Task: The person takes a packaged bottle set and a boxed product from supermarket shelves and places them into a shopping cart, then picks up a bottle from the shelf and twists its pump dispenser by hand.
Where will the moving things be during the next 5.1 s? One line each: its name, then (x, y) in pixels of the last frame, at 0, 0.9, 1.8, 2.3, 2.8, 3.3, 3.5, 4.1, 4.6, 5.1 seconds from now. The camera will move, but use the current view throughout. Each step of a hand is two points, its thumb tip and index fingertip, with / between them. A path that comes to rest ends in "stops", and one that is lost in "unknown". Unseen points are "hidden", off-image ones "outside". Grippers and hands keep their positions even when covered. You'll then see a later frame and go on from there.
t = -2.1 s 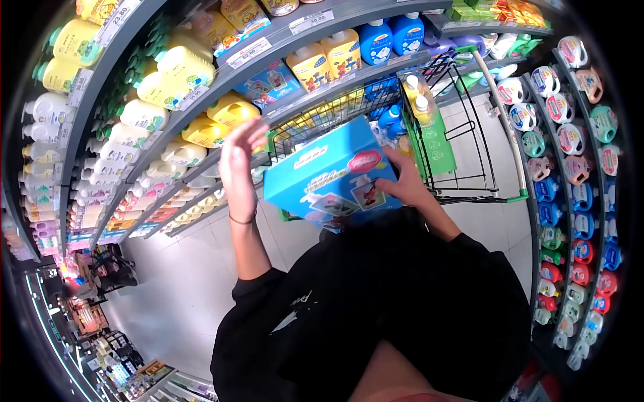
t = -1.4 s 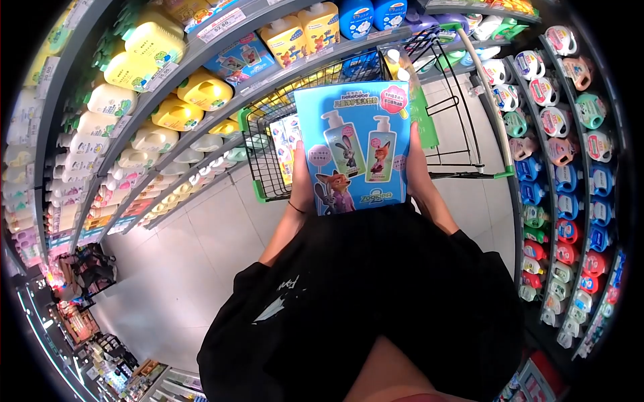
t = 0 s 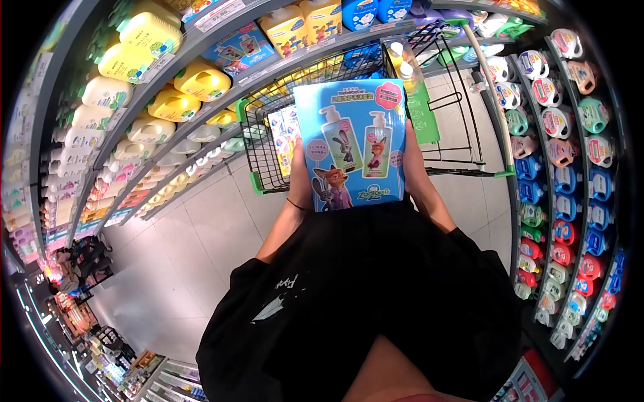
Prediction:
blue cartoon gift box: (352, 144) (353, 142) (358, 146) (361, 148) (364, 139) (370, 129) (390, 130) (478, 126) (470, 109) (444, 68)

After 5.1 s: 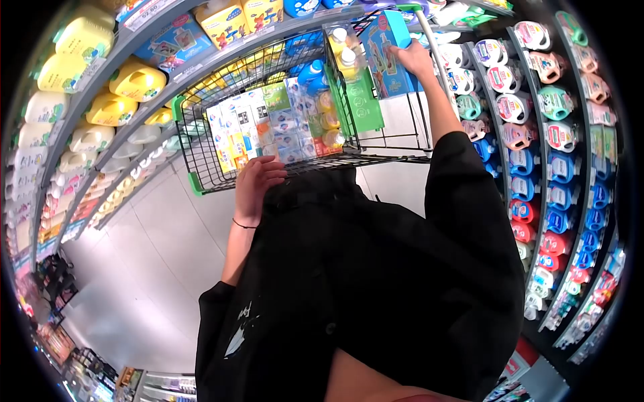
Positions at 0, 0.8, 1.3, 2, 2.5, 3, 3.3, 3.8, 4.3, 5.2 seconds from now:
blue cartoon gift box: (390, 54) (374, 50) (370, 54) (379, 53) (379, 41) (351, 56) (368, 51) (367, 48) (384, 64) (394, 123)
left hand: (257, 162)/(272, 157) (276, 151)/(288, 148) (294, 149)/(303, 149) (327, 139)/(331, 145) (341, 141)/(343, 148) (305, 136)/(312, 142) (275, 139)/(284, 143) (263, 135)/(275, 137) (252, 140)/(263, 140) (392, 119)/(418, 95)
right hand: (389, 49)/(410, 46) (365, 46)/(389, 43) (360, 42)/(381, 40) (342, 60)/(347, 49) (381, 44)/(391, 36) (377, 61)/(363, 65) (364, 57)/(371, 35) (364, 68)/(377, 45) (390, 81)/(406, 65) (382, 160)/(403, 139)

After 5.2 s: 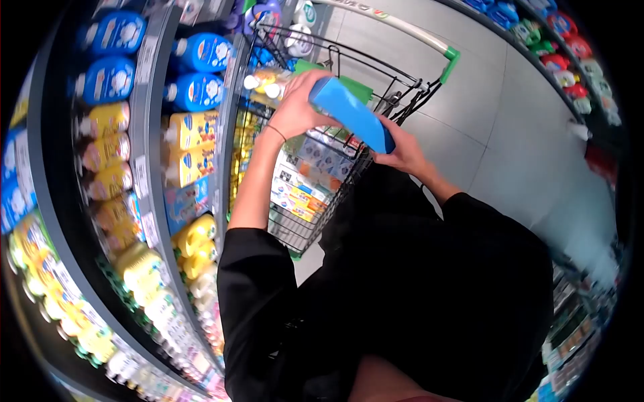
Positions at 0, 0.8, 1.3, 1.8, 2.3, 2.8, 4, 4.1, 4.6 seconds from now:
blue cartoon gift box: (352, 114) (333, 122) (330, 118) (319, 117) (316, 114) (323, 116) stops
left hand: (339, 124)/(332, 76) (343, 149)/(362, 125) (350, 151)/(354, 116) (341, 123)/(335, 114) (335, 107)/(330, 108) (309, 92)/(290, 87) (374, 142)/(375, 126) (374, 142)/(376, 127) (379, 144)/(379, 134)
right hand: (375, 155)/(375, 115) (361, 158)/(362, 117) (359, 153)/(353, 114) (346, 149)/(337, 106) (345, 145)/(334, 105) (352, 109)/(352, 117) (332, 100)/(330, 102) (332, 100)/(329, 100) (326, 100)/(323, 96)

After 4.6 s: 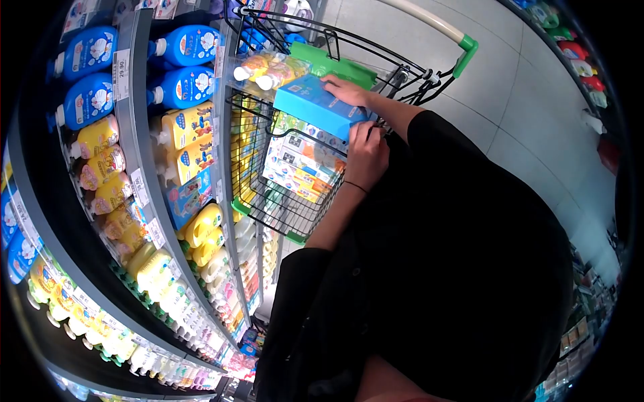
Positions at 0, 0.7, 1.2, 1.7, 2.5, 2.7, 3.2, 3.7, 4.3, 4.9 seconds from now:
blue cartoon gift box: (322, 106) (325, 106) (337, 103) (350, 79) (359, 59) (361, 55) (360, 57) (373, 56) stops
wire shopping cart with green trim: (318, 121) (318, 121) (318, 121) (318, 121) (318, 121) (318, 121) (318, 121) (318, 121) (317, 131) (317, 138)
left hand: (381, 143)/(382, 133) (353, 132)/(351, 118) (353, 130)/(351, 122) (365, 125)/(357, 107) (364, 125)/(357, 123) (363, 125)/(357, 122) (364, 126)/(360, 123) (325, 198)/(317, 189) (323, 208)/(326, 209) (326, 216)/(330, 216)
right hand: (325, 86)/(322, 81) (304, 90)/(304, 77) (316, 106)/(310, 81) (343, 88)/(334, 50) (348, 72)/(330, 43) (350, 68)/(333, 43) (344, 79)/(329, 49) (370, 163)/(356, 147) (379, 157)/(375, 147) (380, 161)/(381, 154)

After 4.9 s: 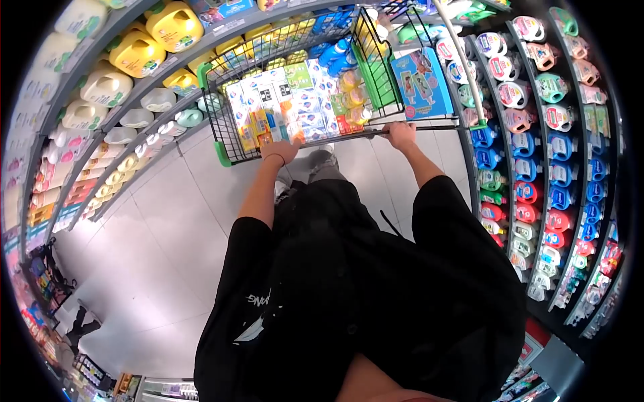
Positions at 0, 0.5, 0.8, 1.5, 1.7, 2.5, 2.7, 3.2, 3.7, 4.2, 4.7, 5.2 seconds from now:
wire shopping cart with green trim: (332, 90) (312, 102) (300, 107) (271, 126) (263, 129) (266, 129) (266, 128) (290, 124) (326, 111) (349, 103) (357, 100) (350, 99)
left hand: (299, 139)/(286, 150) (273, 161)/(264, 174) (259, 178)/(252, 190) (240, 203)/(237, 204) (235, 206)/(234, 210) (239, 203)/(238, 208) (245, 201)/(244, 205) (274, 191)/(271, 194) (302, 176)/(295, 183) (333, 164)/(323, 171) (352, 149)/(340, 156) (350, 147)/(345, 152)
right hand: (383, 137)/(385, 133) (365, 152)/(367, 148) (351, 166)/(352, 163) (306, 193)/(307, 187) (299, 203)/(302, 195) (300, 200)/(305, 190) (307, 196)/(311, 187) (333, 189)/(335, 179) (364, 179)/(360, 160) (401, 158)/(396, 149) (429, 141)/(425, 141) (440, 69)/(436, 75)

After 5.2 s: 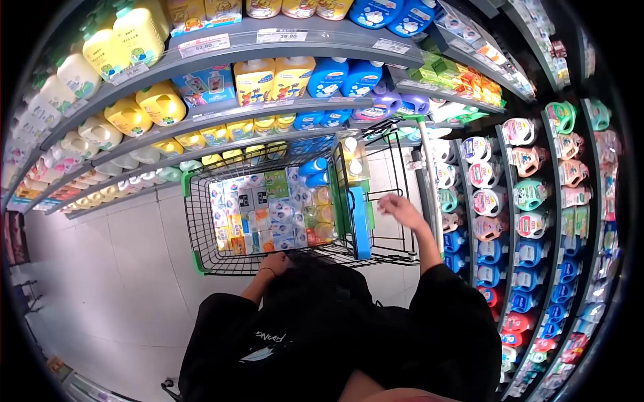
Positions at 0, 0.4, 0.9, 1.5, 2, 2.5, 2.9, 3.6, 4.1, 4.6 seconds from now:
blue pump bottle: (362, 78) (362, 78) (360, 79) (366, 81) (368, 81) (361, 92) (376, 98) (300, 220) (251, 264) (276, 288)
left hand: (287, 257)/(284, 259) (283, 255)/(279, 257) (281, 270)/(282, 267) (289, 245)/(289, 241) (365, 97)/(360, 73) (358, 94)/(353, 79) (373, 104)/(370, 86) (318, 242)/(298, 212) (218, 252)/(245, 237) (273, 279)/(294, 264)
right hand: (383, 201)/(380, 205) (376, 101)/(383, 88) (362, 70)/(372, 64) (367, 81)/(370, 82) (370, 83)/(370, 74) (365, 98)/(373, 80) (379, 109)/(388, 88) (295, 239)/(316, 206) (350, 237)/(355, 221) (357, 233)/(373, 219)

